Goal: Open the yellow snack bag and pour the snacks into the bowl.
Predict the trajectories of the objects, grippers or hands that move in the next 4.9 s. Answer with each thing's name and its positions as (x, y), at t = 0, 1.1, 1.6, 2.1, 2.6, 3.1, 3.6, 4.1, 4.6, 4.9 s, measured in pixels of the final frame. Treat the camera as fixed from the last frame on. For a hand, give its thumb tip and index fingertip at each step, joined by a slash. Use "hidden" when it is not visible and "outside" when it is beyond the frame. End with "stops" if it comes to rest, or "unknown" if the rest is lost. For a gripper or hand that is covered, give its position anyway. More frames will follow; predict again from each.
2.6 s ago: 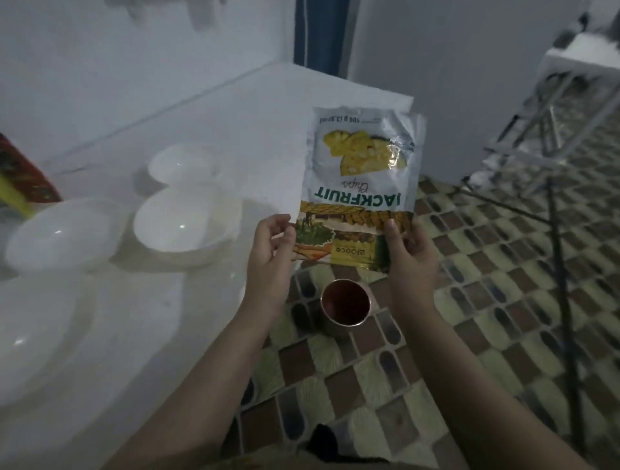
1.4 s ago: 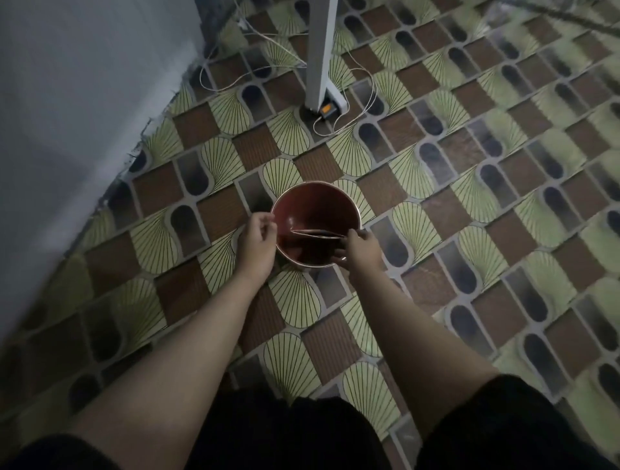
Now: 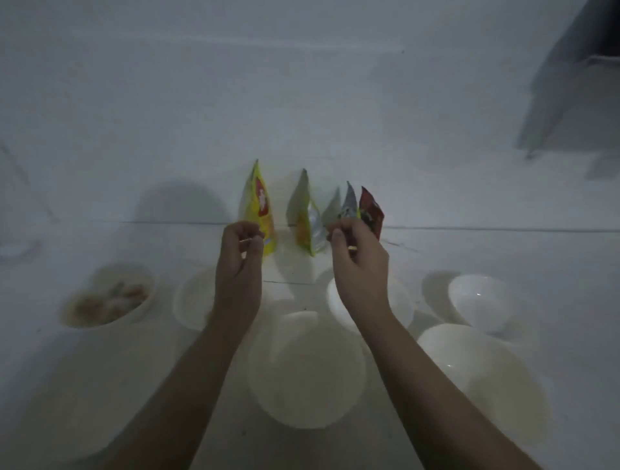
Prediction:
yellow snack bag: (260, 208) (262, 201) (306, 190) outside outside outside outside outside outside outside
left hand: (257, 236)/(260, 232) (252, 194)/(268, 201) (275, 183)/(272, 190) (531, 258)/(515, 256) outside outside outside outside outside outside
right hand: (337, 231)/(329, 234) (268, 209)/(271, 204) (340, 190)/(322, 183) outside outside outside outside outside outside outside

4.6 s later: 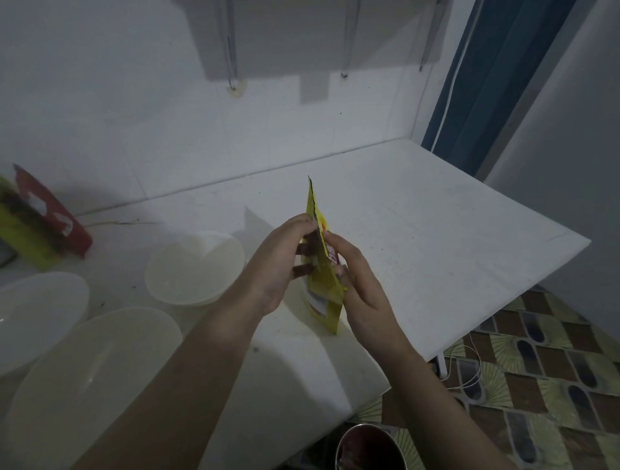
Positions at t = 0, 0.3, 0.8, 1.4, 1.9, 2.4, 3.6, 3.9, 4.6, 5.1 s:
yellow snack bag: (324, 262) (317, 249) (333, 254) (338, 263) (333, 238) (204, 210) outside outside outside outside
left hand: (316, 220)/(326, 237) (316, 214)/(322, 233) (337, 239)/(330, 262) (288, 223)/(282, 243) (288, 225)/(298, 238) (158, 204)/(188, 214) outside outside outside outside
right hand: (337, 263)/(323, 234) (328, 243)/(322, 227) (341, 237)/(341, 261) (383, 224)/(394, 248) (377, 202)/(380, 227) (231, 171)/(244, 203) outside outside outside outside

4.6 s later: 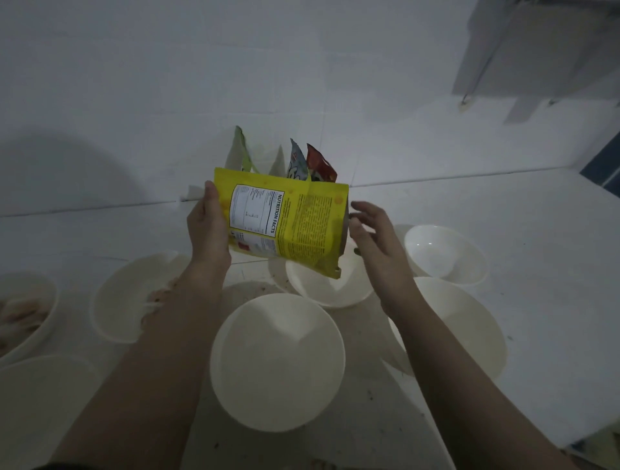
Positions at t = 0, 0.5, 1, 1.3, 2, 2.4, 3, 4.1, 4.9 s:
yellow snack bag: (282, 221) (288, 220) (290, 214) (286, 213) (273, 211) (269, 210) (266, 210) (352, 201) (436, 210)
left hand: (212, 183)/(233, 198) (218, 176)/(224, 210) (224, 162)/(221, 201) (216, 160)/(215, 202) (198, 157)/(199, 199) (191, 158)/(194, 201) (184, 161)/(193, 205) (267, 160)/(279, 198) (387, 168)/(390, 202)
right hand: (353, 219)/(350, 207) (359, 211)/(351, 211) (360, 212)/(355, 206) (354, 209)/(348, 205) (340, 206)/(334, 204) (336, 199)/(331, 197) (334, 195)/(327, 193) (426, 162)/(414, 165) (484, 197)/(476, 202)

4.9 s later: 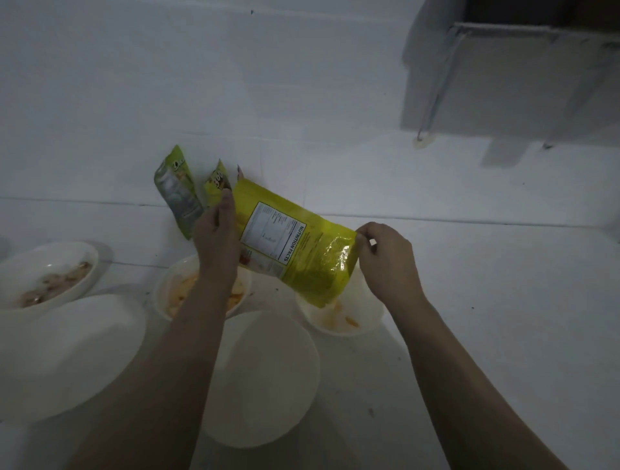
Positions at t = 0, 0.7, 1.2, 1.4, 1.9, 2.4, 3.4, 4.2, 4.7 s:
yellow snack bag: (293, 242) (302, 243) (300, 243) (297, 240) (299, 234) (299, 232) (311, 254) (340, 249) (353, 238)
left hand: (228, 191)/(233, 226) (235, 192)/(244, 224) (233, 187)/(242, 225) (232, 183)/(240, 221) (231, 178)/(246, 202) (233, 171)/(238, 214) (273, 182)/(267, 222) (306, 203)/(312, 202) (327, 197)/(323, 190)
right hand: (362, 237)/(355, 242) (369, 238)/(361, 242) (370, 239)/(359, 242) (368, 236)/(358, 240) (370, 227)/(361, 230) (371, 230)/(361, 232) (300, 178)/(297, 187) (390, 191)/(380, 196) (419, 216)/(395, 206)

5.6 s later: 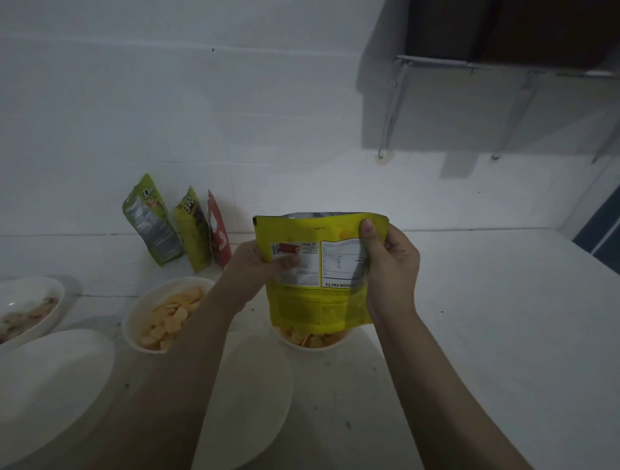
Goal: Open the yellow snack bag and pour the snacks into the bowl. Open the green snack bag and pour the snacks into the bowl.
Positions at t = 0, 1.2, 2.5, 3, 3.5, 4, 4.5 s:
yellow snack bag: (320, 272) (281, 255) outside outside outside outside hidden
left hand: (297, 259)/(302, 244) (260, 229)/(269, 224) outside outside outside outside outside
right hand: (367, 223)/(355, 232) (298, 278)/(319, 254) outside outside outside outside (93, 296)/(71, 301)

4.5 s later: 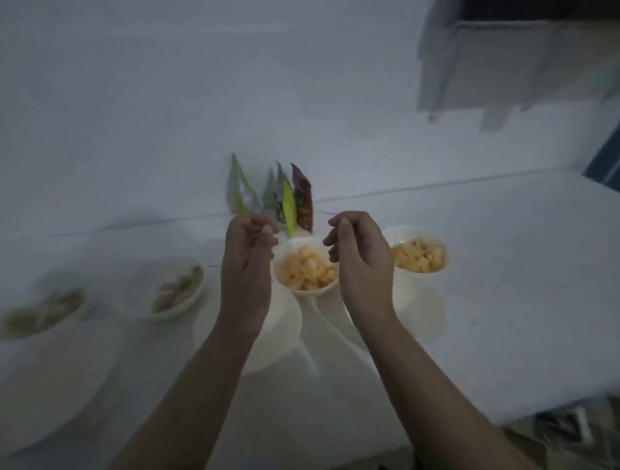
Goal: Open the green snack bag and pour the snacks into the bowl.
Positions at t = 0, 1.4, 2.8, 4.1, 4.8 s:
green Deka snack bag: (241, 189) (240, 188) outside outside outside
left hand: (267, 228)/(272, 224) (204, 169)/(218, 178) outside outside outside
right hand: (346, 223)/(331, 228) (256, 156)/(248, 161) outside outside outside

